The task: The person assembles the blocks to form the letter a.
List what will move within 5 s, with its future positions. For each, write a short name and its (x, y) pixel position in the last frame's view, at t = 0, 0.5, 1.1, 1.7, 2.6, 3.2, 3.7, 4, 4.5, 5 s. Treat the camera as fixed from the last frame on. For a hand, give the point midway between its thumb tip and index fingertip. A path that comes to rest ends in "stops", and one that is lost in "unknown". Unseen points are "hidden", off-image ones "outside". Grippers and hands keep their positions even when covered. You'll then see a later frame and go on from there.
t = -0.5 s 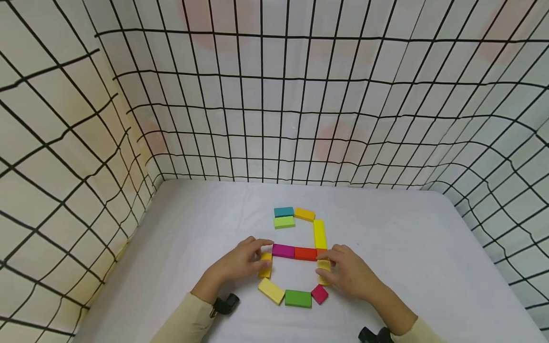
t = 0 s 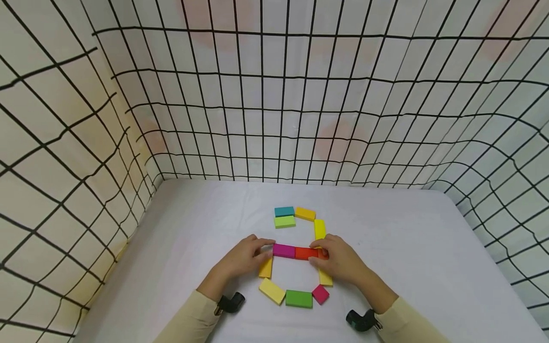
light green rectangular block: (285, 221) (285, 221) (285, 221) (285, 221) (286, 225) (290, 226) (305, 239) (316, 254) (330, 289) (345, 312)
left hand: (278, 248) (277, 250) (278, 251) (271, 254) stops
right hand: (313, 255) (313, 255) (300, 231) (295, 224) (297, 229) (302, 230) (318, 245) (329, 259) (343, 293) (358, 318)

